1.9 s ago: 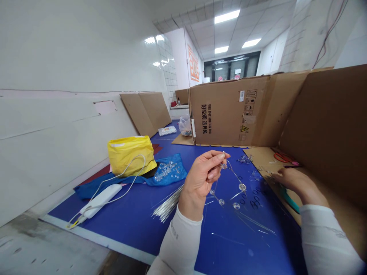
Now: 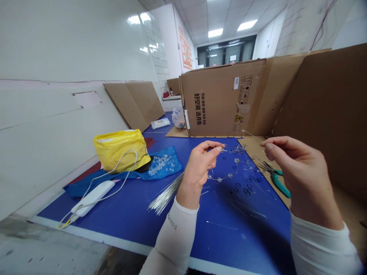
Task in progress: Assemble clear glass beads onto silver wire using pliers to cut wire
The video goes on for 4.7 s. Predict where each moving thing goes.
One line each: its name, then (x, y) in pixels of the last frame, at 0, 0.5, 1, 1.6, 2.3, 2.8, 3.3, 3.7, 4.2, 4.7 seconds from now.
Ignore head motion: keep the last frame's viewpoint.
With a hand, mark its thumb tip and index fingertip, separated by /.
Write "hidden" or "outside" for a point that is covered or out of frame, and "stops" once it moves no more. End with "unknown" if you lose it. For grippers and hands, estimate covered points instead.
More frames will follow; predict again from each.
silver wire strand with clear beads: (226, 163) (225, 159) (226, 163) (226, 164) (230, 166) (236, 171) (236, 169) (233, 167) (232, 166) (230, 166)
short straight silver wire: (255, 137) (258, 144) (252, 142) (263, 143) (277, 148) (289, 153) (292, 154) (287, 152) (289, 152) (284, 153)
left hand: (224, 147)/(223, 147) (223, 145)/(221, 145) (224, 145)/(224, 148) (223, 146)/(223, 149) (229, 148)/(230, 152) (228, 146)/(232, 151) (231, 145)/(233, 150) (231, 146)/(231, 151) (231, 146)/(229, 150) (229, 146)/(228, 151)
right hand: (263, 145)/(263, 145) (260, 147)/(259, 146) (263, 149)/(261, 146) (278, 144)/(276, 141) (302, 141)/(296, 140) (310, 143)/(306, 142) (313, 146)/(307, 143) (302, 145)/(297, 142) (304, 144)/(299, 141) (292, 146)/(288, 141)

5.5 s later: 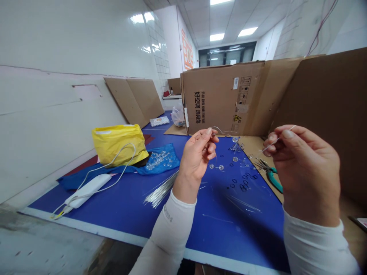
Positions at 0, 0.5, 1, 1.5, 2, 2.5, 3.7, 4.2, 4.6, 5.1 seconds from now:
silver wire strand with clear beads: (225, 149) (220, 145) (222, 145) (222, 146) (227, 154) (230, 158) (233, 157) stops
short straight silver wire: (277, 140) (268, 143) (269, 141) (270, 142) (271, 143) hidden hidden hidden hidden hidden
left hand: (214, 128)/(217, 133) (203, 125)/(207, 129) (206, 126)/(210, 130) (209, 126)/(213, 131) (225, 133)/(225, 139) (232, 138)/(231, 143) (231, 140)/(233, 141) (231, 141)/(229, 140) (231, 141)/(229, 141) (228, 138)/(231, 143)
right hand: (281, 132)/(278, 131) (273, 134)/(271, 132) (272, 134)/(269, 133) (273, 133)/(271, 132) (281, 131)/(280, 131) (273, 133)/(271, 132) stops

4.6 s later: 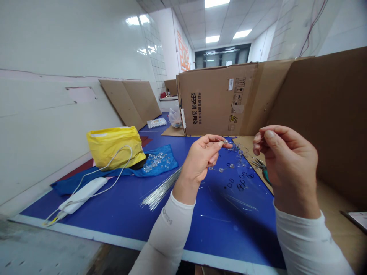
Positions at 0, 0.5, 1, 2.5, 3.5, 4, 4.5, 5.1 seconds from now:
silver wire strand with clear beads: (228, 157) (228, 157) (227, 151) (221, 149) (228, 161) (227, 161) (226, 163) (222, 160)
short straight silver wire: hidden hidden (267, 139) (237, 140) (238, 149) (237, 150) (235, 149) hidden
left hand: (226, 142)/(224, 142) (222, 138)/(225, 143) (209, 133)/(218, 132) (212, 136)/(211, 139) (228, 151)/(231, 152) (226, 147)/(225, 150) (224, 145)/(223, 150) (225, 144)/(223, 145)
right hand: (264, 131)/(261, 131) (263, 132)/(261, 132) (271, 132)/(267, 131) (238, 146)/(238, 148) (235, 150)/(239, 157) (235, 151)/(236, 154) (236, 148)/(233, 152) (234, 157)/(233, 159)

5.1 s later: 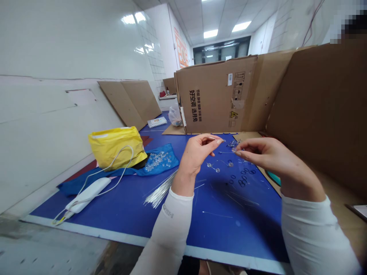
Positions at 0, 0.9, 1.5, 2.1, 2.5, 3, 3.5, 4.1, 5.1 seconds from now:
silver wire strand with clear beads: (222, 157) (227, 155) (229, 160) (228, 159) (227, 160) (231, 161) stops
short straight silver wire: hidden hidden hidden hidden (279, 129) (252, 137) (262, 134) (260, 133) (252, 137)
left hand: (225, 140)/(223, 141) (227, 147)/(228, 146) (229, 147)/(230, 147) (229, 146)/(228, 147) (227, 144)/(226, 144) (231, 146)/(231, 146) (230, 147)/(232, 148) stops
right hand: (234, 153)/(233, 155) (231, 147)/(232, 154) (231, 149)/(233, 155) (232, 147)/(233, 154) (286, 115)/(263, 121) (256, 124)/(248, 139) (260, 125)/(254, 138) (256, 127)/(251, 139) (253, 128)/(248, 141)

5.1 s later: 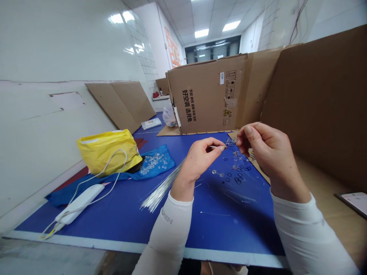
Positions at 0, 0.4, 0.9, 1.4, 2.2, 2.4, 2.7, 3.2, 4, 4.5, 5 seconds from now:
right hand: (244, 127)/(240, 139) (244, 127)/(240, 139) (247, 131)/(241, 141) (246, 131)/(240, 141) (229, 150)/(229, 151) (225, 149)/(226, 151) (225, 147)/(229, 152) (224, 150)/(227, 154) (240, 127)/(237, 140) (240, 126)/(236, 140) (237, 126)/(236, 142)

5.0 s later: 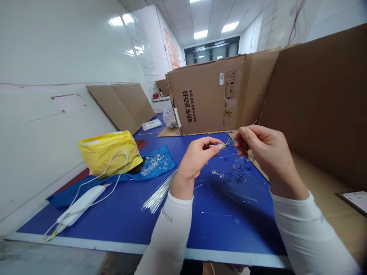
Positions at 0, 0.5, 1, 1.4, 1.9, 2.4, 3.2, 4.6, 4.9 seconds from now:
short straight silver wire: (241, 133) (242, 132) (245, 132) (244, 131) (244, 132) (244, 132) (243, 132) (256, 123) (240, 129)
left hand: (225, 146)/(224, 145) (224, 144)/(224, 144) (223, 142)/(224, 144) (220, 141)/(225, 144) (224, 146)/(226, 146) (227, 148)/(228, 149) (224, 146)/(226, 147) (216, 138)/(219, 144) (216, 140)/(220, 142)
right hand: (237, 126)/(236, 142) (237, 127)/(237, 141) (240, 126)/(239, 141) (240, 126)/(238, 141) (239, 126)/(237, 140) (240, 126)/(239, 142) (241, 126)/(237, 140) (248, 123)/(245, 132) (236, 132)/(234, 135)

